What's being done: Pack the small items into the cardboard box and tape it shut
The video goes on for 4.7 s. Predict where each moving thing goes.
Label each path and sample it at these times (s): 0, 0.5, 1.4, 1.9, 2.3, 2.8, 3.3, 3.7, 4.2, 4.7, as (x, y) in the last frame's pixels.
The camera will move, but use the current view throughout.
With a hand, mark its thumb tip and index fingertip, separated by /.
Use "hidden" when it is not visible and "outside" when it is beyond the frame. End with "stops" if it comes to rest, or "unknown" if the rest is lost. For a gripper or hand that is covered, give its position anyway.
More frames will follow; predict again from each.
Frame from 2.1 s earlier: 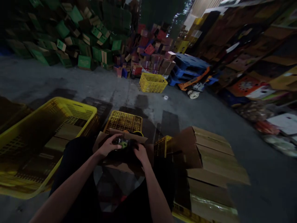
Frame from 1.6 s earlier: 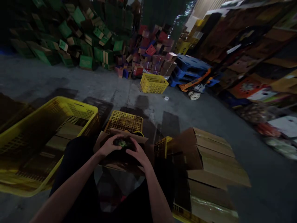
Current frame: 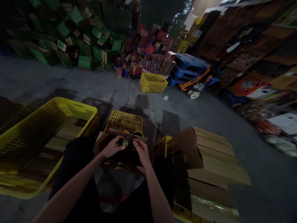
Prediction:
small green item in clear plastic wrap: (126, 143) (127, 146) (127, 142) (126, 142) (123, 145) (122, 146) (122, 143) (130, 148) (126, 145) (127, 143)
left hand: (125, 146)/(125, 140) (124, 150)/(125, 142) (126, 146)/(126, 140) (125, 145)/(124, 140) (124, 143)/(120, 143) (122, 142)/(119, 143) (123, 144)/(122, 144) (126, 144)/(127, 144) (121, 139)/(121, 140) (123, 141)/(123, 138)
right hand: (134, 141)/(132, 140) (134, 141)/(130, 143) (132, 145)/(133, 143) (129, 148)/(128, 144) (125, 156)/(124, 150) (135, 155)/(131, 147) (136, 151)/(132, 150) (137, 147)/(135, 145) (133, 144)/(132, 141) (131, 146)/(131, 143)

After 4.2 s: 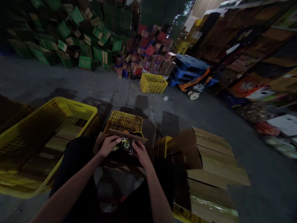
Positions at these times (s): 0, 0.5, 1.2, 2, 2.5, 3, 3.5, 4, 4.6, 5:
small green item in clear plastic wrap: (126, 145) (127, 143) (127, 142) (129, 140) (126, 141) (128, 145) stops
left hand: (121, 139)/(121, 140) (123, 141)/(123, 138) (124, 143)/(124, 138) (123, 142)/(125, 134) (122, 140)/(124, 139) (126, 145)/(127, 142) (126, 148)/(127, 141) (126, 148)/(126, 137) (125, 147)/(126, 140) (125, 145)/(125, 139)
right hand: (133, 144)/(132, 142) (131, 146)/(131, 143) (131, 146)/(131, 143) (135, 142)/(133, 141) (132, 143)/(132, 152) (131, 145)/(131, 144) (131, 146)/(131, 141) (133, 145)/(134, 137) (132, 146)/(132, 140) (131, 147)/(132, 145)

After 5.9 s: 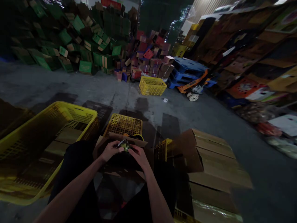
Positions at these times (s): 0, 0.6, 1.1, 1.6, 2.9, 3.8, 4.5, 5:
left hand: (124, 148)/(123, 147) (124, 149)/(125, 143) (124, 149)/(125, 143) (122, 145)/(122, 143) (123, 146)/(124, 145) (122, 144)/(123, 142) (125, 152)/(126, 143) (126, 155)/(126, 147)
right hand: (129, 149)/(127, 146) (129, 153)/(129, 143) (128, 153)/(127, 148) (127, 154)/(128, 142) (133, 147)/(131, 148) (130, 149)/(129, 146) (131, 149)/(131, 147) (131, 149)/(132, 139)

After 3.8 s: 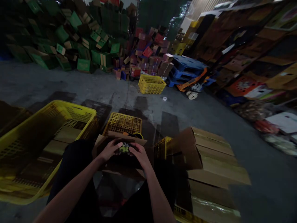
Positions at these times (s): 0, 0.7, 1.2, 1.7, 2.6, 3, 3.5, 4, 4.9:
left hand: (122, 142)/(122, 140) (125, 150)/(126, 142) (126, 153)/(125, 146) (122, 142)/(124, 141) (121, 142)/(122, 141) (122, 144)/(122, 145) (122, 143)/(121, 147) (124, 147)/(126, 145) (122, 145)/(123, 141)
right hand: (130, 147)/(129, 144) (131, 148)/(131, 145) (131, 148)/(132, 138) (135, 150)/(133, 150) (132, 147)/(130, 145) (132, 146)/(130, 144) (133, 145)/(131, 145) (133, 145)/(131, 145) (130, 148)/(130, 142)

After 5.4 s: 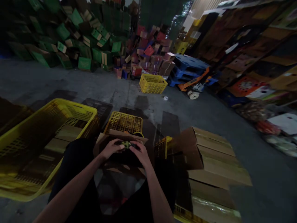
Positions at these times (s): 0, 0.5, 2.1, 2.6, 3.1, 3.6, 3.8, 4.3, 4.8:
left hand: (124, 145)/(124, 142) (124, 145)/(122, 151) (118, 143)/(122, 140) (103, 149)/(102, 137) (100, 149)/(99, 138) (100, 149)/(98, 138) (100, 149)/(95, 138) (100, 156)/(100, 146) (100, 154)/(98, 144)
right hand: (131, 147)/(130, 142) (135, 144)/(134, 148) (143, 143)/(140, 142) (149, 154)/(154, 146) unknown

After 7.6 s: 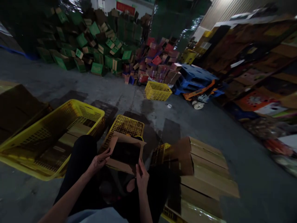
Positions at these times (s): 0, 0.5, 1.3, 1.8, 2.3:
left hand: (109, 158)/(112, 152) (110, 158)/(113, 153) (111, 158)/(114, 154) (111, 158)/(114, 156) (113, 157)/(113, 159)

